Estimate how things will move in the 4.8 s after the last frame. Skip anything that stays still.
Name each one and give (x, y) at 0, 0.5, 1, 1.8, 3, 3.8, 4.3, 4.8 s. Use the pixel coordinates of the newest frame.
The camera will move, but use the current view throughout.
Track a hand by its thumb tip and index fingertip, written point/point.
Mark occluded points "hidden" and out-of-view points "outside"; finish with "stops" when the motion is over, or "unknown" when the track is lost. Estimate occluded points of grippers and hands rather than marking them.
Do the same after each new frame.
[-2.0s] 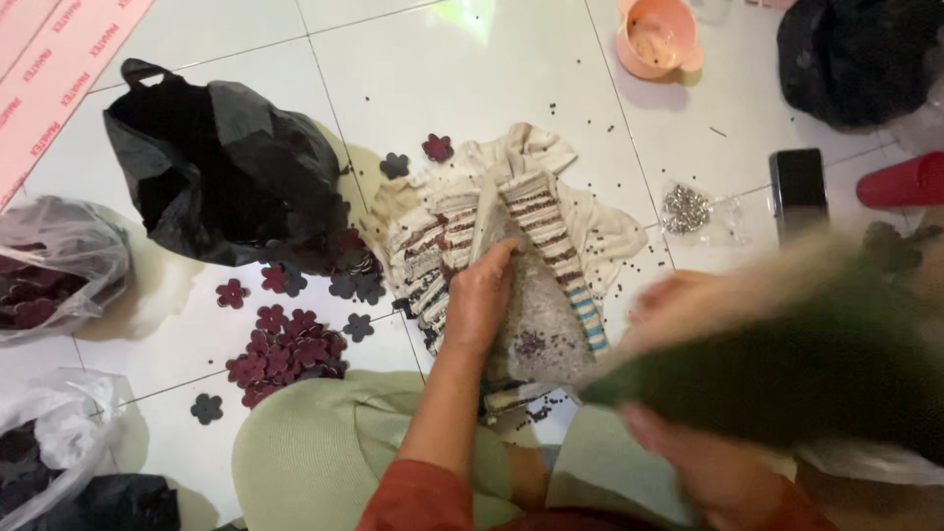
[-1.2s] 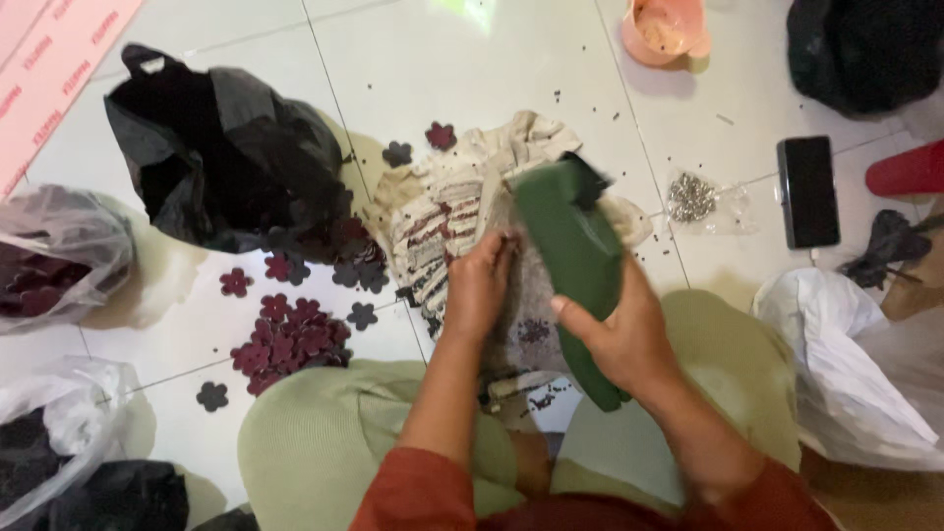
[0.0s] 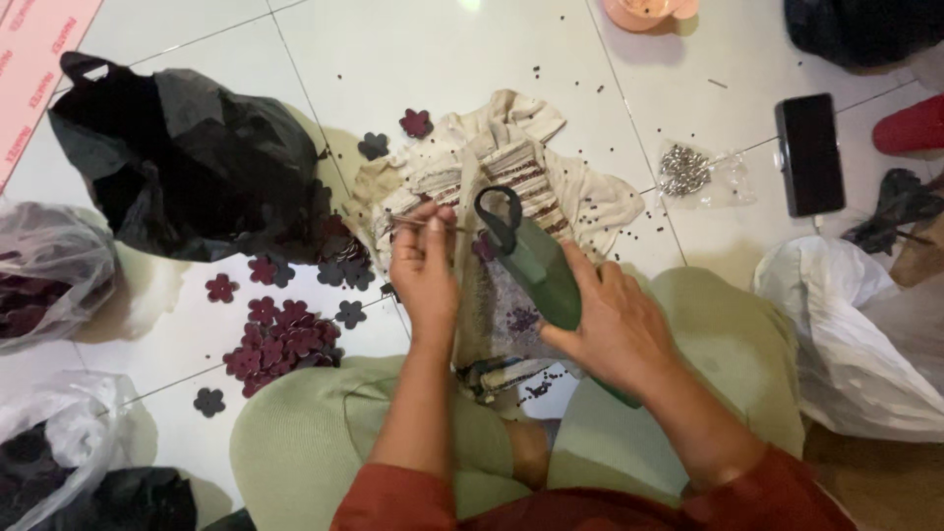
green shoe last: (549, 283) (578, 268) (580, 263) (575, 262) (564, 261) (564, 259) (566, 260) (578, 249)
thin metal hole punch: (431, 224) (478, 240) (289, 294) (318, 255) (421, 232) (444, 213) (466, 218) (497, 226)
left hand: (436, 223)/(438, 208) (492, 242)/(480, 231) (314, 298)/(293, 300) (347, 277)/(314, 263) (455, 233)/(438, 248) (461, 215)/(456, 209) (480, 223)/(484, 217) (490, 236)/(497, 215)
right hand: (546, 334)/(573, 241) (561, 286)/(587, 223) (562, 278)/(588, 222) (560, 278)/(580, 230) (546, 276)/(583, 210) (547, 280)/(584, 211) (547, 282)/(585, 215) (571, 285)/(613, 216)

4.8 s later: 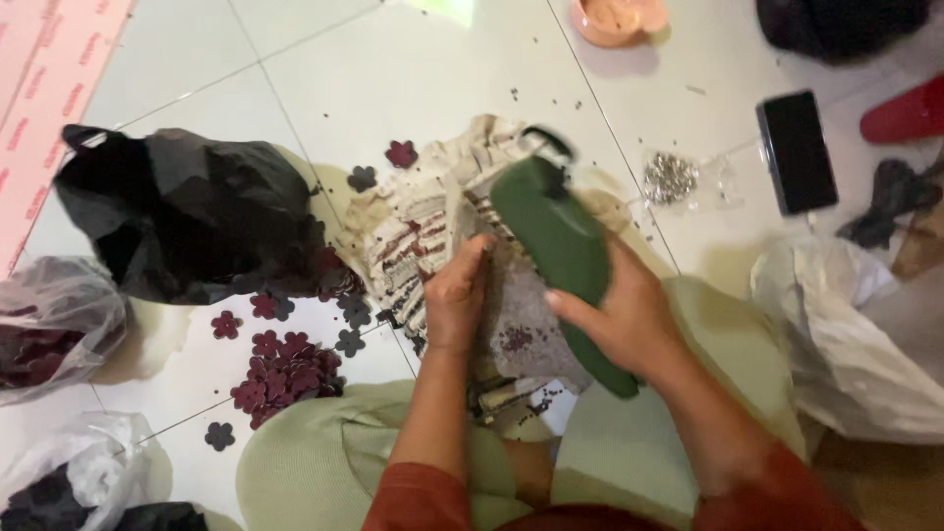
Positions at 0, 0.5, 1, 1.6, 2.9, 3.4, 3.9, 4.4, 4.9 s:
green shoe last: (563, 265) (539, 292) (747, 362) (707, 305) (555, 298) (563, 276) (561, 277) (553, 277) (550, 275)
thin metal hole punch: (485, 248) hidden hidden hidden (429, 252) (426, 267) (353, 280) (341, 300) (404, 286)
left hand: (480, 257)/(484, 237) (491, 262)/(491, 249) (491, 256)/(491, 233) (492, 256)/(492, 237) (439, 244)/(438, 233) (426, 280)/(420, 270) (383, 290)/(342, 299) (365, 313)/(330, 317) (421, 283)/(411, 283)
right hand: (559, 302)/(596, 231) (535, 326)/(563, 248) (677, 420)/(712, 289) (554, 346)/(584, 264) (544, 320)/(575, 244) (551, 296)/(570, 235) (544, 294)/(564, 233) (541, 297)/(571, 232) (533, 288)/(564, 227)

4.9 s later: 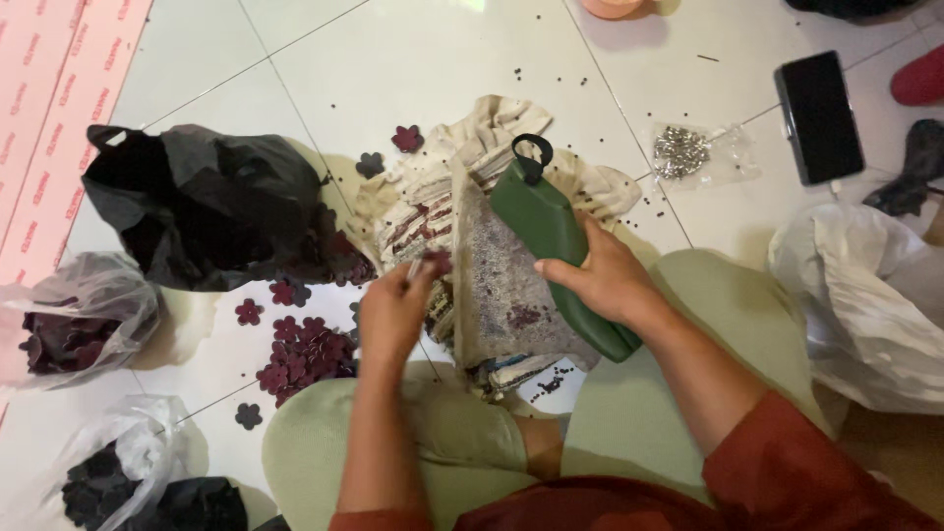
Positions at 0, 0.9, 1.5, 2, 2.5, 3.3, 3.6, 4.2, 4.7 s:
green shoe last: (558, 254) (557, 253) (556, 254) (555, 254) (563, 246) (598, 234) (579, 257) (568, 254) (562, 280)
thin metal hole punch: (415, 270) (429, 228) (441, 229) (464, 234) (490, 237) hidden hidden hidden hidden
maroon flower cutout: (437, 263) (486, 239) (486, 239) (486, 239) hidden hidden hidden hidden hidden
left hand: (430, 267)/(422, 267) (439, 230)/(433, 218) (458, 228)/(454, 225) (476, 239)/(479, 231) (488, 245)/(489, 228) (497, 240)/(495, 215) (499, 243)/(500, 219) (501, 242)/(501, 219) (490, 233)/(485, 209)
right hand: (540, 267)/(571, 206) (539, 270)/(572, 207) (541, 271)/(570, 210) (539, 272)/(573, 208) (552, 266)/(583, 208) (572, 317)/(616, 212) (551, 320)/(578, 226) (555, 305)/(587, 220) (551, 310)/(591, 238)

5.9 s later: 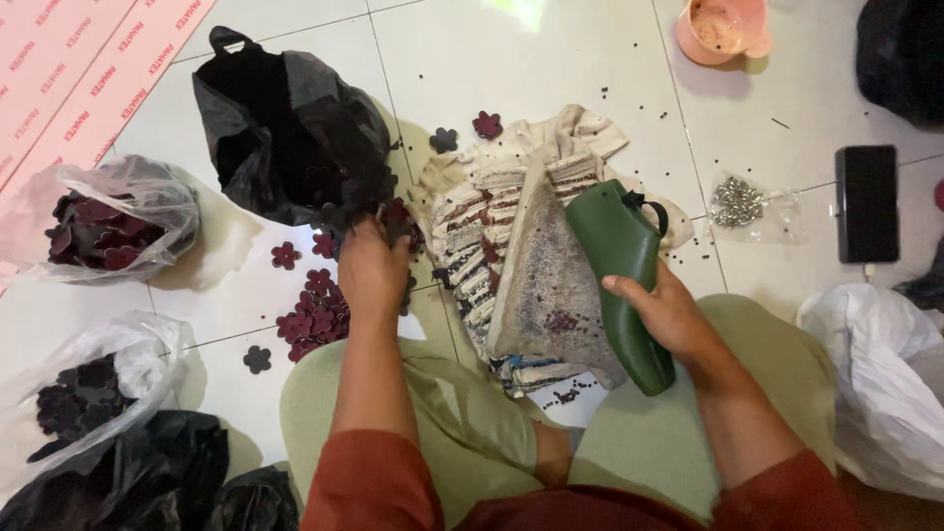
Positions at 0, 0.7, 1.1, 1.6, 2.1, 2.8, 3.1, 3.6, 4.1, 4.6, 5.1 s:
green shoe last: (622, 277) (652, 270) (646, 266) (671, 243) (660, 244) (653, 248) (653, 248) (674, 248) (598, 283) (818, 318) (851, 355)
thin metal hole punch: hidden (385, 233) (362, 235) (509, 229) (510, 226) (511, 232) (531, 236) hidden hidden hidden hidden
maroon flower cutout: hidden (409, 241) (407, 234) (545, 249) (546, 248) (546, 248) (546, 248) hidden hidden hidden hidden
left hand: (407, 238)/(381, 229) (402, 253)/(379, 243) (402, 238)/(376, 247) (530, 249)/(504, 251) (520, 236)/(519, 223) (527, 233)/(524, 225) (535, 244)/(537, 233) (545, 254)/(547, 239) (546, 264)/(550, 247) (551, 257)/(556, 234) (552, 257)/(556, 231)
right hand: (611, 276)/(616, 257) (684, 234)/(596, 244) (678, 232)/(597, 239) (718, 223)/(630, 213) (704, 222)/(620, 223) (689, 225)/(615, 230) (688, 221)/(616, 227) (657, 297)/(660, 246) (588, 321)/(627, 253) (630, 337)/(695, 256) (673, 370)/(748, 255)

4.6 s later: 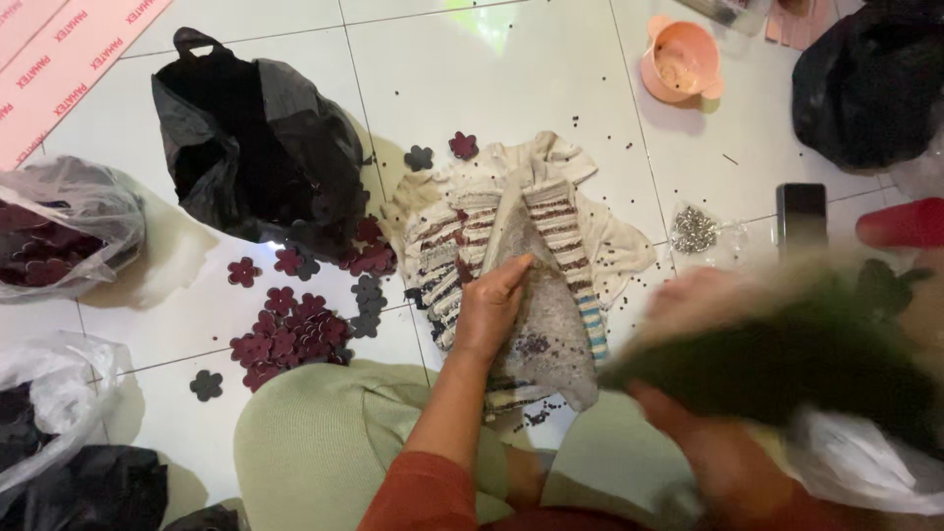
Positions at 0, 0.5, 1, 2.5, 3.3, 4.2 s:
green shoe last: (782, 347) (818, 386) (592, 319) (611, 308) (596, 304) (598, 307)
thin metal hole punch: hidden hidden hidden (517, 272) (379, 251) (406, 244)
left hand: (523, 279)/(529, 256) (524, 279)/(529, 253) (522, 272)/(523, 251) (513, 276)/(512, 262) (387, 273)/(366, 258) (421, 247)/(410, 234)
right hand: (606, 362)/(670, 286) (654, 398)/(721, 287) (580, 347)/(621, 275) (594, 316)/(609, 279) (583, 314)/(598, 273) (581, 315)/(598, 279)

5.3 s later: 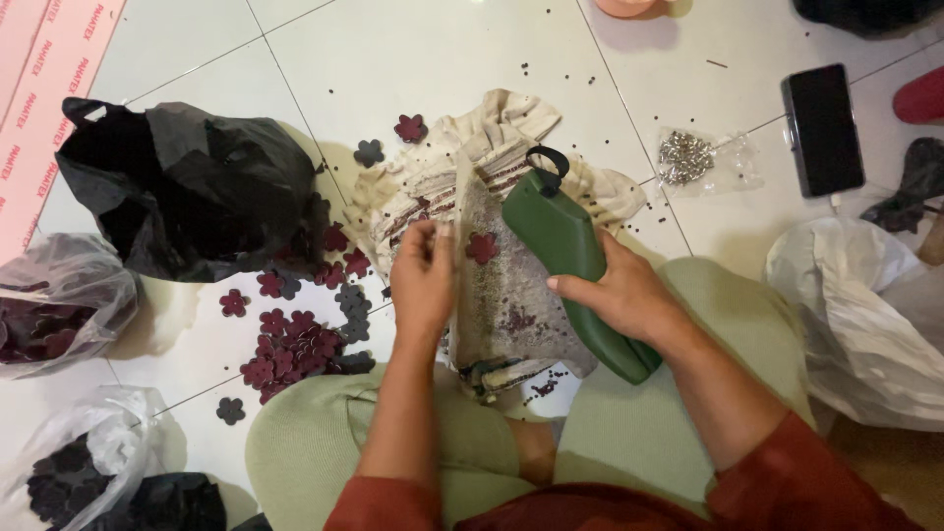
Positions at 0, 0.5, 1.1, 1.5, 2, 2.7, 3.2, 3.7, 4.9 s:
green shoe last: (572, 270) (571, 269) (572, 270) (571, 268) (565, 274) (536, 279) (746, 312) (745, 240) (579, 272)
thin metal hole punch: (429, 245) (437, 234) (448, 234) (464, 236) (486, 243) hidden hidden hidden (483, 241)
left hand: (450, 232)/(445, 228) (461, 234)/(462, 220) (469, 235)/(472, 225) (478, 242)/(482, 227) (486, 249)/(487, 231) (502, 254)/(502, 236) (502, 242)/(499, 223) (500, 250)/(499, 225) (488, 249)/(479, 228)
right hand: (556, 284)/(578, 231) (555, 285)/(576, 226) (555, 286)/(579, 232) (556, 288)/(583, 232) (551, 308)/(577, 247) (539, 326)/(564, 228) (571, 354)/(613, 242) (586, 352)/(603, 260) (562, 299)/(580, 244)

